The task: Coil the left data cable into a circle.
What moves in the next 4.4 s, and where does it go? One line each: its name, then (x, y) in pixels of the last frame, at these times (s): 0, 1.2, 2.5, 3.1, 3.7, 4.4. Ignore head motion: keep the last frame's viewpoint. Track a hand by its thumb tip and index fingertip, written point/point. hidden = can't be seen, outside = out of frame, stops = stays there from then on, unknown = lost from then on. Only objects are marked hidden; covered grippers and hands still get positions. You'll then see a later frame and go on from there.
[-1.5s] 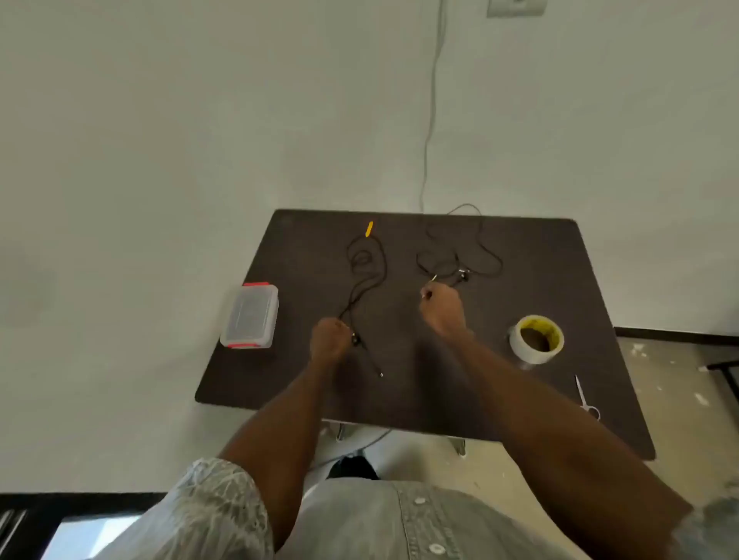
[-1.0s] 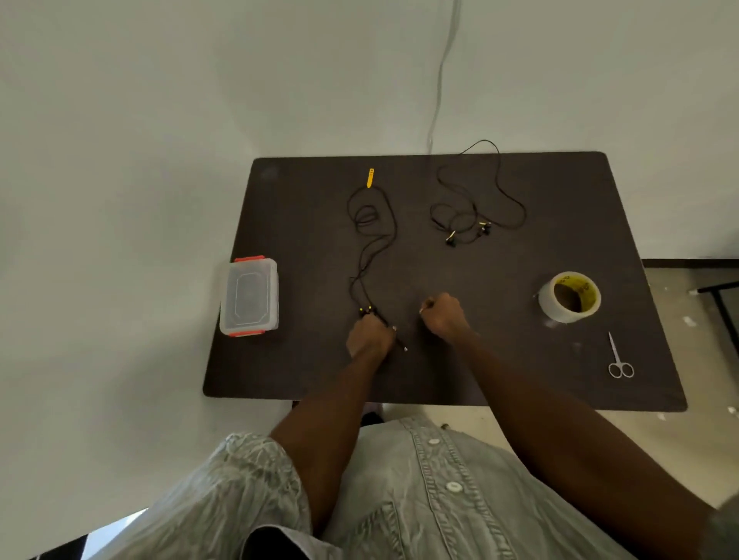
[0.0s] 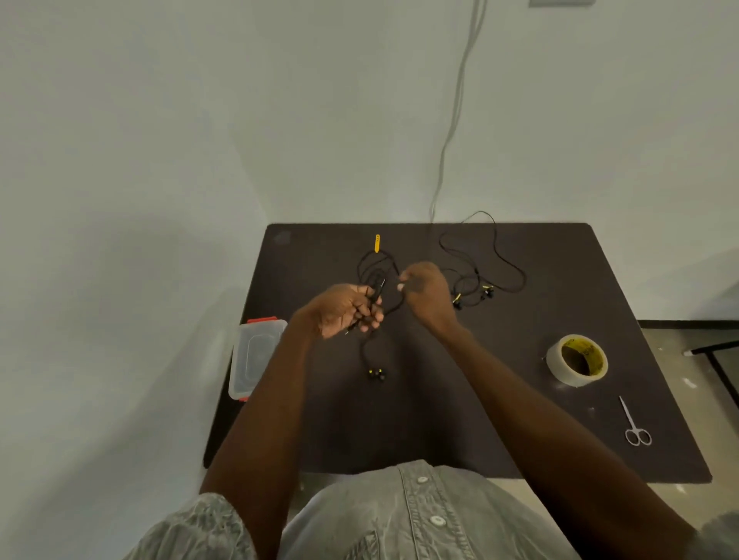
black earphone cable with yellow strap: (376, 303) (441, 315) (400, 312) (446, 314) (447, 334) (455, 282)
left hand: (364, 316)/(378, 306) (440, 244)/(451, 238) (377, 221)/(385, 197) (407, 248)/(422, 237) (425, 220)/(439, 213) (426, 240)/(439, 230)
right hand: (400, 295)/(405, 278) (454, 320)/(449, 338) (407, 298)/(402, 313) (460, 215)/(446, 228) (440, 260)/(431, 275) (476, 214)/(464, 225)

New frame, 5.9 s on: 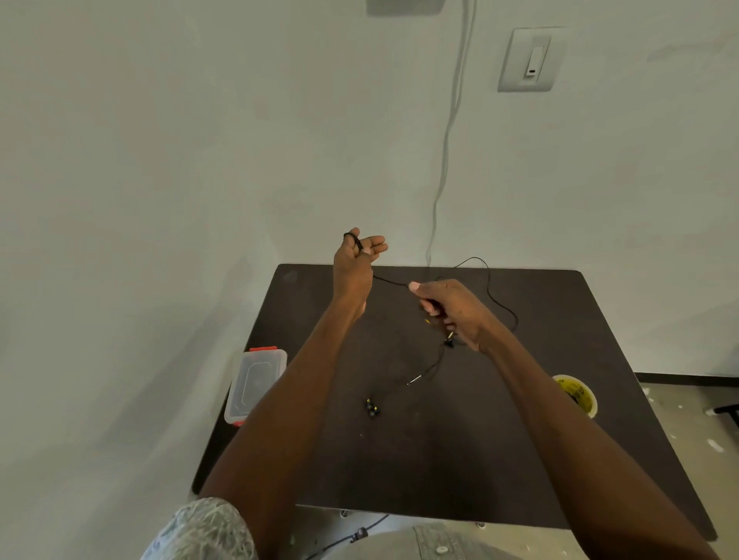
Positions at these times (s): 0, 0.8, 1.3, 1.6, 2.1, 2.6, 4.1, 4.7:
black earphone cable with yellow strap: (402, 285) (424, 327) (404, 331) (359, 315) (364, 284) (373, 283) (334, 309) (329, 317)
left hand: (367, 250)/(363, 233) (386, 280)/(398, 271) (372, 282)/(387, 281) (339, 262)/(344, 247) (338, 277)/(349, 274) (355, 298)/(357, 311) (333, 276)/(347, 280) (328, 288)/(335, 277)
right hand: (411, 287)/(427, 309) (413, 265)/(407, 267) (382, 280)/(377, 288) (362, 315)/(360, 331) (360, 294)/(347, 294) (383, 279)/(379, 278) (346, 313)/(341, 329) (349, 346)/(341, 354)

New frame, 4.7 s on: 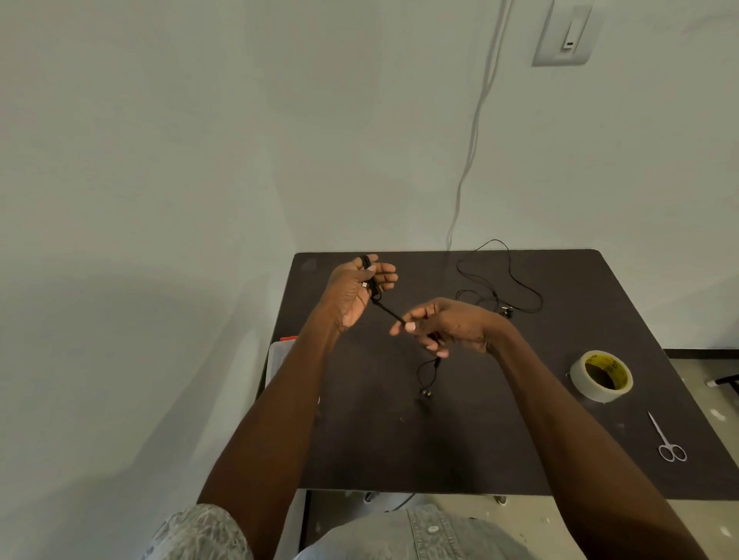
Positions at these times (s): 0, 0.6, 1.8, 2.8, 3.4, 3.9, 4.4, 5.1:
black earphone cable with yellow strap: (379, 300) (400, 293) (386, 295) (387, 304) (396, 311) (396, 316) (396, 312) (401, 311)
left hand: (374, 271)/(379, 260) (407, 275)/(422, 296) (394, 288)/(404, 284) (388, 280)/(394, 297) (403, 286)/(397, 303) (402, 291)/(402, 308) (402, 286)/(400, 306) (398, 286)/(401, 302)
right hand: (406, 328)/(396, 336) (418, 266)/(416, 273) (408, 293)/(410, 303) (394, 294)/(391, 301) (403, 297)/(415, 311) (413, 298)/(406, 296) (415, 302)/(400, 301) (408, 306)/(412, 292)

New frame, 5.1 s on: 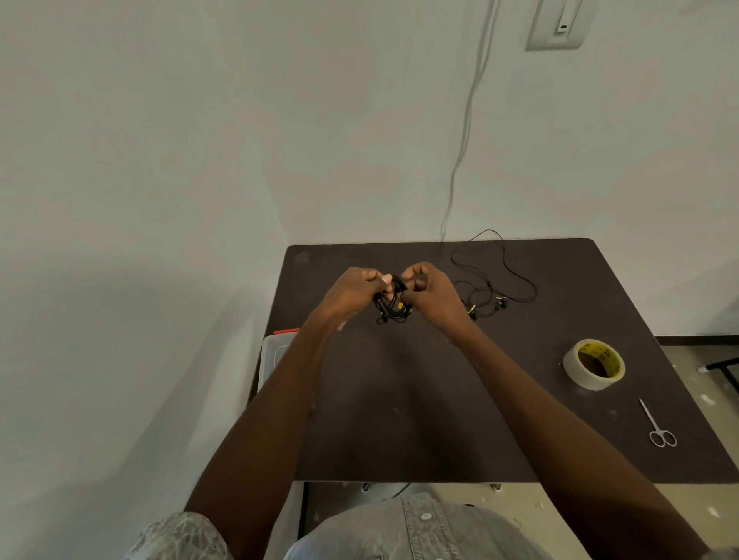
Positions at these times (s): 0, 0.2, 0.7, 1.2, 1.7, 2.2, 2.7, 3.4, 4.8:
right hand: (400, 298)/(404, 284) (404, 299)/(410, 285) (400, 294)/(393, 282) (403, 296)/(393, 288) (408, 291)/(405, 290) (432, 285)/(429, 287) (405, 295)/(406, 280) (398, 303)/(404, 283) (390, 297)/(402, 297)

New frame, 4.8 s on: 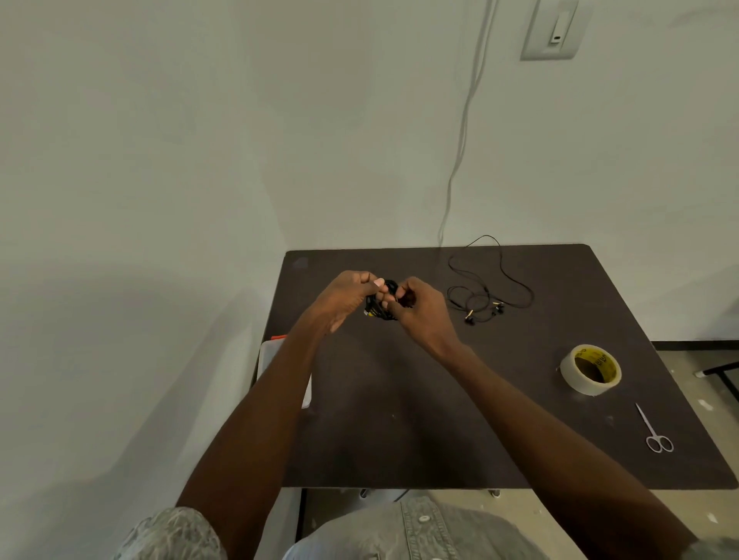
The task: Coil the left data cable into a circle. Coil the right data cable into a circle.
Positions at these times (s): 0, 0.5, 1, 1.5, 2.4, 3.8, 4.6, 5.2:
black earphone cable with yellow strap: (386, 301) (386, 306) (386, 307) (394, 314) (394, 321) (407, 338) (390, 342) (398, 344)
left hand: (383, 282)/(387, 292) (381, 286)/(385, 298) (381, 289)/(384, 295) (394, 298)/(395, 307) (379, 310)/(388, 306) (401, 334)/(404, 334) (380, 355)/(378, 355) (378, 351)/(377, 356)
right hand: (386, 302)/(399, 303) (403, 302)/(406, 307) (402, 306)/(401, 310) (413, 310)/(408, 314) (408, 313)/(408, 314) (415, 338)/(413, 334) (405, 349)/(407, 346) (428, 344)/(429, 347)

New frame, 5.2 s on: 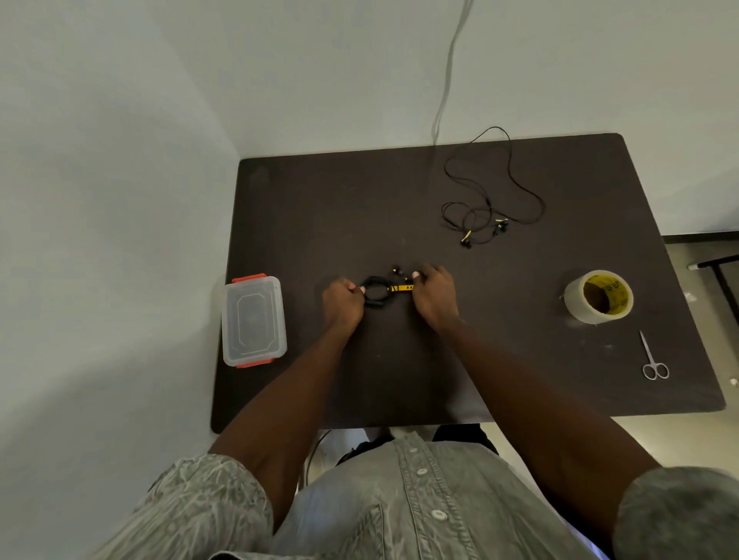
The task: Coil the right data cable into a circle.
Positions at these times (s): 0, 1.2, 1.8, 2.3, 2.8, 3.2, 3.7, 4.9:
black earphone cable with yellow strap: (381, 291) (432, 287) stops
thin black earphone cable: (488, 203) (504, 200) (500, 204) (494, 223) (490, 210) (489, 211) (537, 213) (533, 89)
left hand: (360, 289)/(358, 293) (471, 213)/(471, 215) (504, 162)/(512, 173) (498, 179)/(510, 180) (496, 156)/(511, 148) (442, 147)/(451, 140) (541, 161)/(541, 142) (467, 148)/(443, 124)
right hand: (417, 278)/(418, 280) (556, 234)/(545, 234) (511, 193)/(504, 196) (526, 232)/(525, 235) (497, 236)/(492, 241) (517, 213)/(520, 232) (543, 143)/(542, 172) (675, 88)/(648, 83)

